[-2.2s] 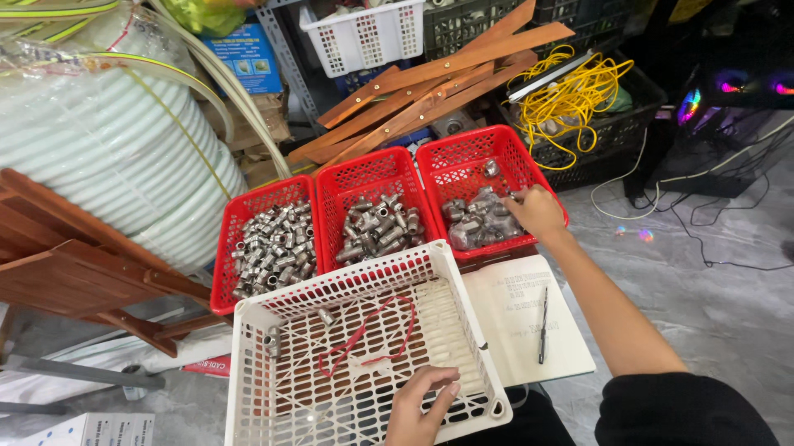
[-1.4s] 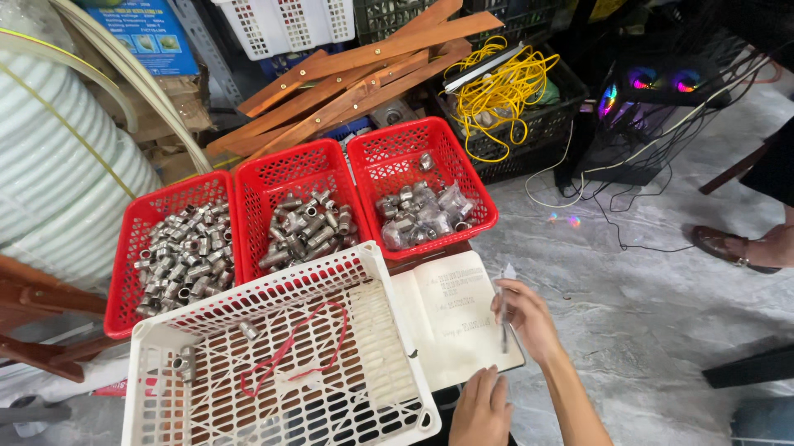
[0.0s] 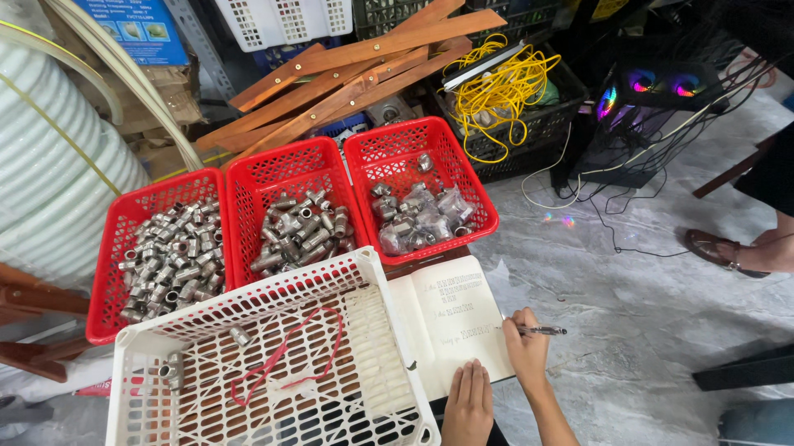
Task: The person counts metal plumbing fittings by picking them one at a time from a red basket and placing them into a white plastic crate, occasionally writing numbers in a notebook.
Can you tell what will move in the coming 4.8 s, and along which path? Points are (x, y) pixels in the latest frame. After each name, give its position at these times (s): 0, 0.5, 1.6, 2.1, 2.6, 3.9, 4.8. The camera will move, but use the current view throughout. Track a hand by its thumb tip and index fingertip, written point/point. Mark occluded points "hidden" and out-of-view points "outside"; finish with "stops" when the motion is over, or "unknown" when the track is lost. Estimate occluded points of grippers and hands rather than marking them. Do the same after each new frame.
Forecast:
black and silver pen: (536, 331) (537, 332) (482, 336) (461, 340) stops
short straight metal fitting: (239, 336) (239, 336) (239, 336) (239, 336) (237, 343) (280, 399) (303, 398)
left hand: (484, 389)/(485, 373) (485, 391)/(486, 374) (498, 401)/(496, 392) unknown
right hand: (513, 322)/(526, 338) (508, 320)/(522, 338) (498, 330)/(479, 309) (314, 328)/(317, 319) (244, 348)/(248, 342) (303, 415)/(305, 390) (322, 376)/(303, 372)

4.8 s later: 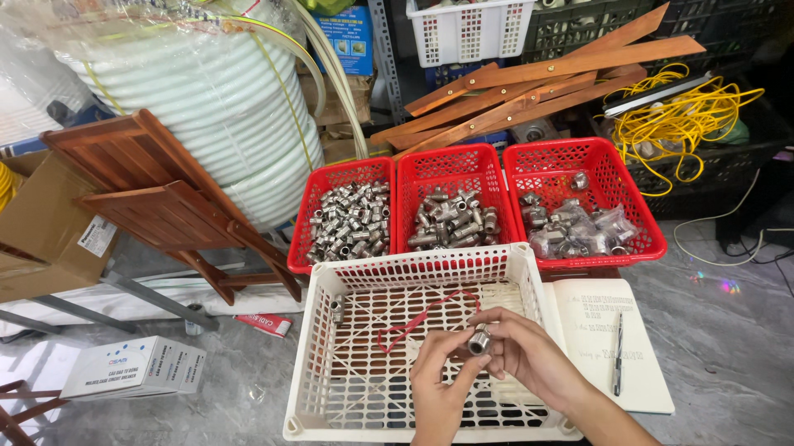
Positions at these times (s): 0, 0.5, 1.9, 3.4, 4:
black and silver pen: (619, 353) (619, 353) (619, 353) (619, 353) (638, 344)
left hand: (487, 359)/(477, 334) (488, 359)/(477, 335) (484, 361)/(475, 337) (368, 212)/(368, 209) outside
right hand: (490, 332)/(472, 325) (483, 345)/(479, 350) (486, 339)/(486, 348) (490, 349)/(477, 340) (657, 325)/(641, 314)

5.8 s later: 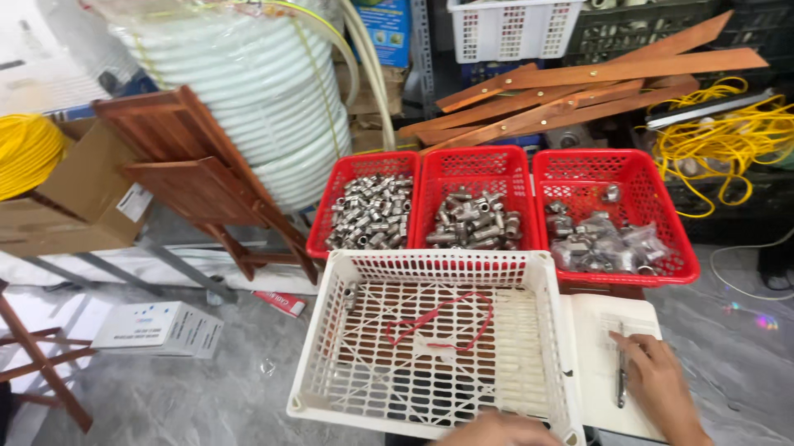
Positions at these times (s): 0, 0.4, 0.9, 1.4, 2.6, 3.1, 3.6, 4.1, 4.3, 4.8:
black and silver pen: (622, 365) (595, 368) stops
metal tee fitting: (351, 296) (364, 298) (382, 301) (430, 323) (460, 352) (458, 350) (471, 367) (464, 357) (467, 361) (476, 356)
right hand: (642, 363)/(619, 336) (512, 296)/(507, 272) (378, 307)/(380, 301) (446, 330)/(445, 329) (482, 363)/(477, 339) (475, 362)/(469, 335) (469, 373)/(452, 337) (489, 363)/(481, 333) (486, 383)/(491, 345) (488, 371)/(488, 341)

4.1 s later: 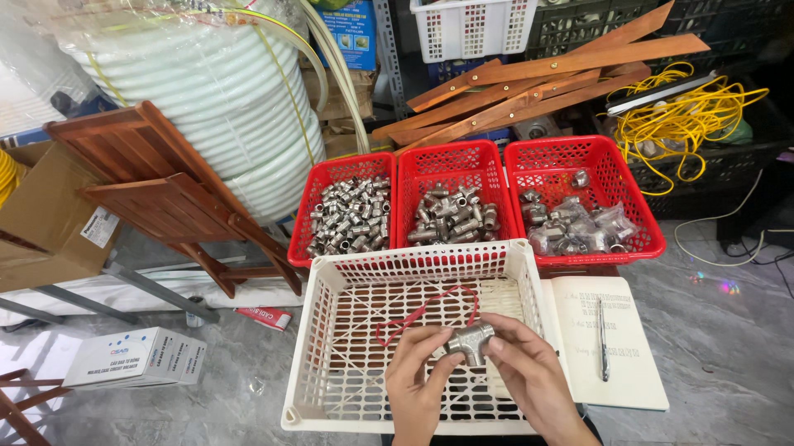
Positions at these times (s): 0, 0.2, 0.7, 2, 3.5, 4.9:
black and silver pen: (602, 339) (602, 339) (602, 339) hidden (680, 336) (604, 345)
metal tee fitting: (469, 343) (473, 346) (481, 341) (467, 219) hidden hidden
left hand: (462, 359)/(453, 335) (461, 357)/(454, 332) (465, 355)/(462, 335) (500, 385)/(502, 374) (624, 409)/(623, 399) (555, 431)/(562, 410)
right hand: (493, 347)/(483, 318) (494, 365)/(495, 328) (494, 353)/(491, 325) (463, 216)/(473, 225) (640, 316)/(658, 330) (623, 343)/(604, 321)

